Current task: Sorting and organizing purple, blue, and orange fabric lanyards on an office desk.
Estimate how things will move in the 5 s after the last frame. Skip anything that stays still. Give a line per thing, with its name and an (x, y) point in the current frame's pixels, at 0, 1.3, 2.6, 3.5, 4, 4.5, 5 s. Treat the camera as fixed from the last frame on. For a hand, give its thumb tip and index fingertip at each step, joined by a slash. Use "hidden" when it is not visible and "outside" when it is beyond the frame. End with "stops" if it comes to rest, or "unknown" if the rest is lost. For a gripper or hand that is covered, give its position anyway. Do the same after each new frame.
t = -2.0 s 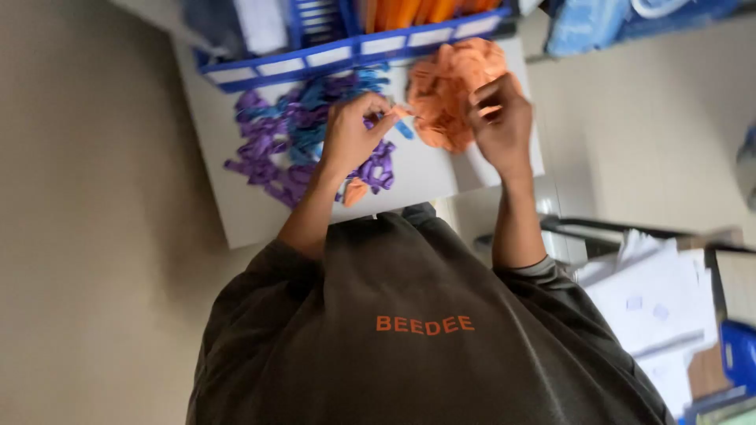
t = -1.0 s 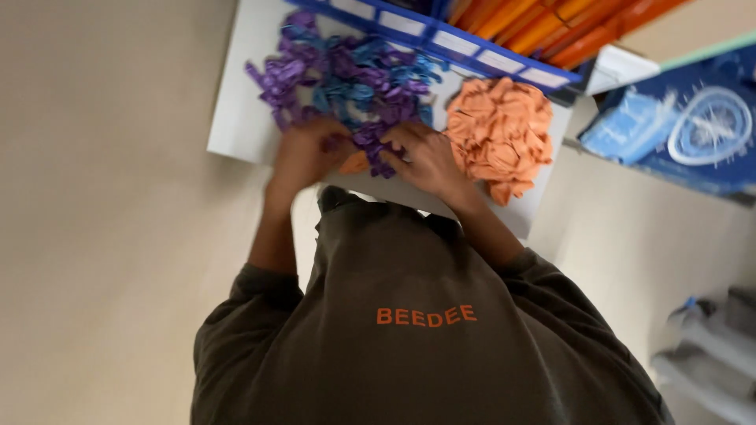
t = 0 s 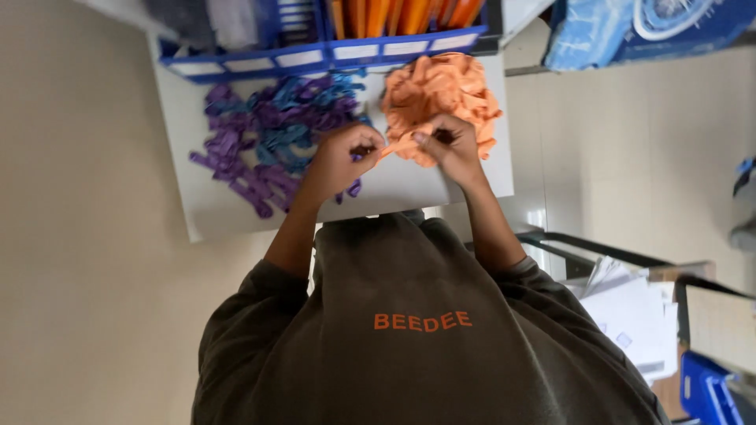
pile of purple and blue balloons: (278, 136) (308, 117) (259, 92) (273, 74) stops
purple balloon: hidden hidden hidden (308, 74) (375, 39) (389, 50) (389, 50)
purple balloon: hidden hidden hidden hidden hidden (317, 50) (341, 54)
left hand: (381, 154)/(380, 146) (254, 136)/(230, 125) (247, 53)/(238, 37) (252, 72)/(245, 67) (282, 67)/(274, 46) (309, 65)/(304, 60) (346, 80)/(344, 69)
right hand: (418, 135)/(423, 139) (363, 114)/(364, 70) (273, 62)/(281, 29) (310, 78)/(315, 74) (379, 46)/(380, 46) (338, 90)/(344, 64) (352, 77)/(353, 79)

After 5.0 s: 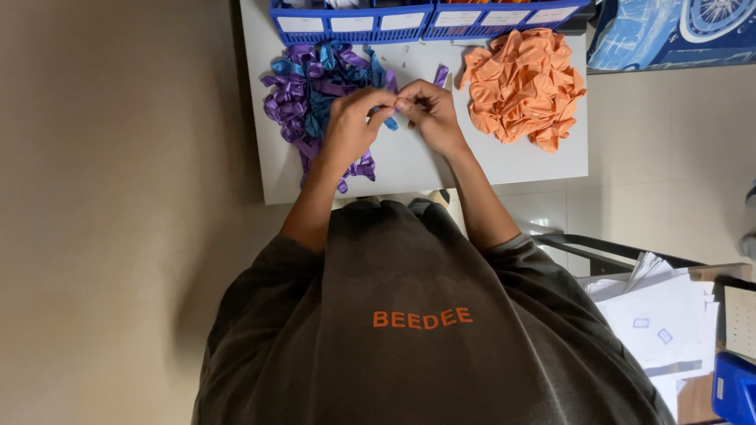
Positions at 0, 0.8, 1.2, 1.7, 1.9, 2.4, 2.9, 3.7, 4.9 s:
purple balloon: (391, 85) (429, 101) (446, 92) hidden hidden hidden hidden hidden hidden
purple balloon: hidden (349, 106) (363, 104) (428, 106) (429, 101) (420, 97) (434, 96) hidden hidden
left hand: (393, 109)/(393, 100) (344, 102)/(344, 91) (358, 105)/(357, 95) (366, 87)/(367, 73) (356, 84)/(360, 69) (366, 72)/(364, 66) (424, 94)/(423, 87) (364, 116)/(375, 113) (385, 107)/(391, 83)
right hand: (398, 102)/(399, 103) (425, 102)/(426, 97) (372, 119)/(380, 96) (438, 93)/(445, 91) (427, 122)/(440, 109) (416, 119)/(421, 107) (435, 118)/(435, 107) (419, 99)/(428, 91) (418, 125)/(433, 109)

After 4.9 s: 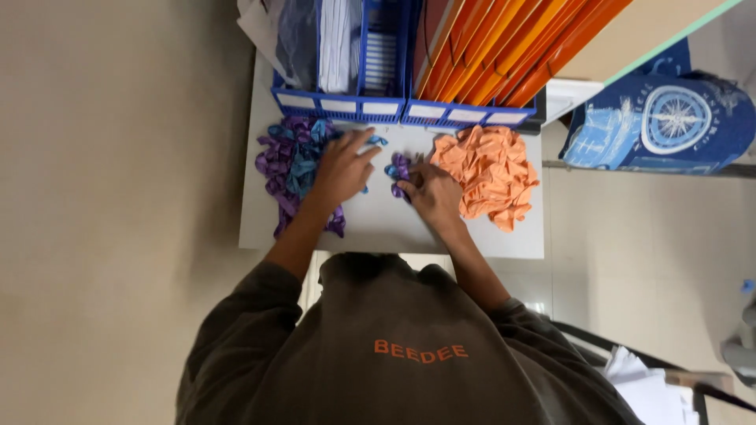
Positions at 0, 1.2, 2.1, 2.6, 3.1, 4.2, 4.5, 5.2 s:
purple balloon: hidden (304, 203) (300, 178) (309, 164) (372, 172) (358, 199) stops
purple balloon: hidden hidden hidden hidden (324, 162) (369, 179) (373, 176) (383, 172)
left hand: (371, 169)/(378, 150) (301, 193)/(301, 189) (310, 179)/(304, 166) (313, 171)/(308, 161) (325, 166)/(321, 159) (359, 178)/(358, 163) (362, 176)/(362, 165) (366, 190)/(370, 174)
right hand: (398, 187)/(412, 174) (386, 196)/(392, 187) (332, 190)/(337, 162) (336, 166)/(339, 165) (381, 181)/(390, 178) (367, 185)/(369, 172) (376, 180)/(382, 170) (409, 177)/(407, 172)

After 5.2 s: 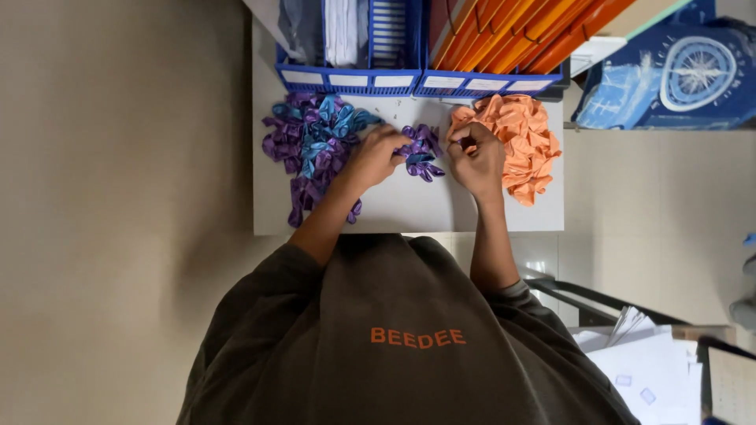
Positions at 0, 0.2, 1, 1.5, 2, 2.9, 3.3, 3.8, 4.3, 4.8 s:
blue balloon: (419, 158) (419, 158) (433, 153) (376, 133) hidden hidden hidden hidden hidden hidden
blue balloon: hidden hidden hidden hidden (394, 168) (393, 156) (394, 144) (345, 137) (351, 143) (351, 143)
left hand: (405, 160)/(410, 143) (407, 156)/(410, 148) (423, 160)/(428, 145) (371, 141)/(370, 128) (379, 155)/(393, 152) (400, 159)/(397, 151) (404, 144)/(400, 139) (369, 132)/(359, 128) (319, 149)/(309, 145) (313, 149)/(305, 144)
right hand: (455, 144)/(453, 139) (465, 148)/(464, 149) (460, 155)/(458, 150) (444, 152)/(439, 145) (452, 150)/(448, 149) (404, 166)/(408, 145) (410, 166)/(416, 142) (405, 148)/(416, 141) (396, 157)/(403, 137) (407, 157)/(415, 145)

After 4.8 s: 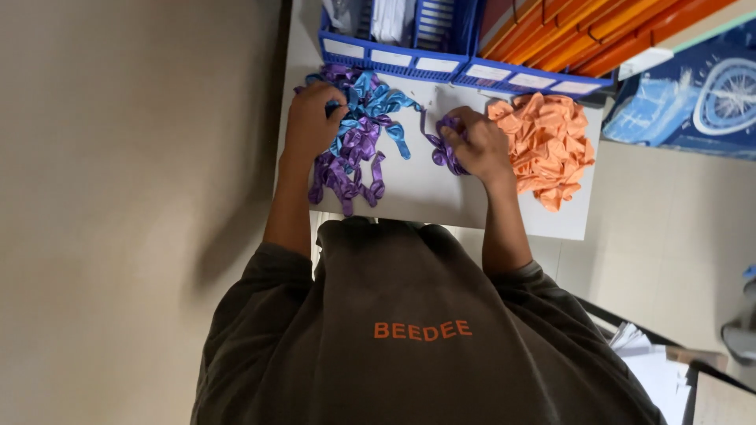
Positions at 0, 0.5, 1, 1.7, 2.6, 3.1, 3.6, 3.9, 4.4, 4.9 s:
purple balloon: hidden hidden hidden (347, 140) (423, 117) (442, 124) hidden hidden hidden hidden
purple balloon: hidden hidden hidden hidden hidden hidden hidden (306, 113) (313, 108) (358, 99)
left hand: (347, 111)/(340, 104) (360, 106)/(357, 100) (352, 113)/(348, 104) (351, 141)/(350, 133) (429, 126)/(428, 110) (441, 138)/(440, 111) (297, 110)/(289, 85) (309, 119)/(302, 75) (307, 112)/(310, 96) (353, 103)/(358, 91)
right hand: (443, 130)/(452, 119) (448, 132)/(455, 120) (447, 136)/(450, 122) (387, 139)/(383, 133) (463, 140)/(473, 133) (464, 137)/(471, 127) (423, 127)/(425, 122) (416, 128)/(421, 123) (414, 129)/(418, 123) (388, 114)/(401, 77)

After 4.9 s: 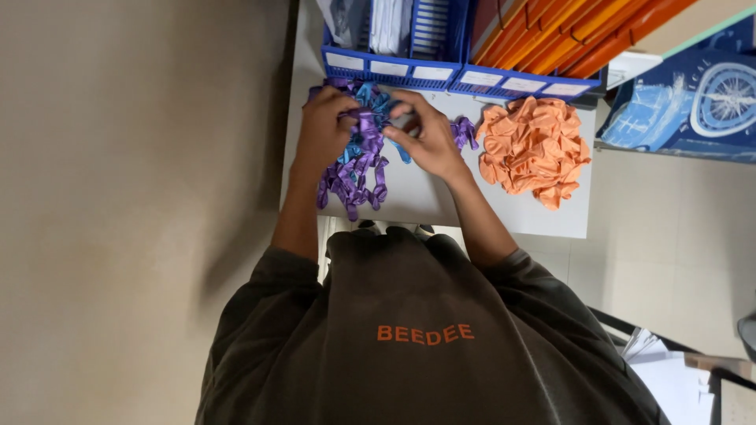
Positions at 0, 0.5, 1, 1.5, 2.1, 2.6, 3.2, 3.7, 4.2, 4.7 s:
pile of purple and blue balloons: (357, 144) (357, 144) (357, 144) (357, 144) (357, 144) (357, 144) (357, 144) (357, 144) (341, 146) (349, 148)
purple balloon: (357, 114) (410, 121) (437, 125) hidden hidden hidden hidden hidden hidden hidden
purple balloon: hidden hidden (403, 116) (417, 119) (435, 126) (434, 125) hidden hidden hidden hidden
purple balloon: hidden (405, 152) (405, 152) (405, 152) (405, 152) (405, 156) (431, 140) hidden hidden hidden
left hand: (351, 119)/(356, 107) (394, 123)/(391, 115) (395, 114)/(392, 105) (415, 119)/(414, 111) (438, 126)/(440, 113) (402, 153)/(410, 138) (423, 145)/(421, 137) (331, 95)/(326, 79) (329, 91)/(325, 79) (341, 84)/(343, 70)
right hand: (385, 128)/(396, 93) (424, 120)/(425, 116) (441, 127)/(456, 107) (420, 130)/(431, 106) (430, 139)/(438, 111) (454, 141)/(461, 116) (442, 151)/(442, 140) (383, 130)/(389, 103) (347, 114)/(361, 95) (350, 114)/(370, 94)

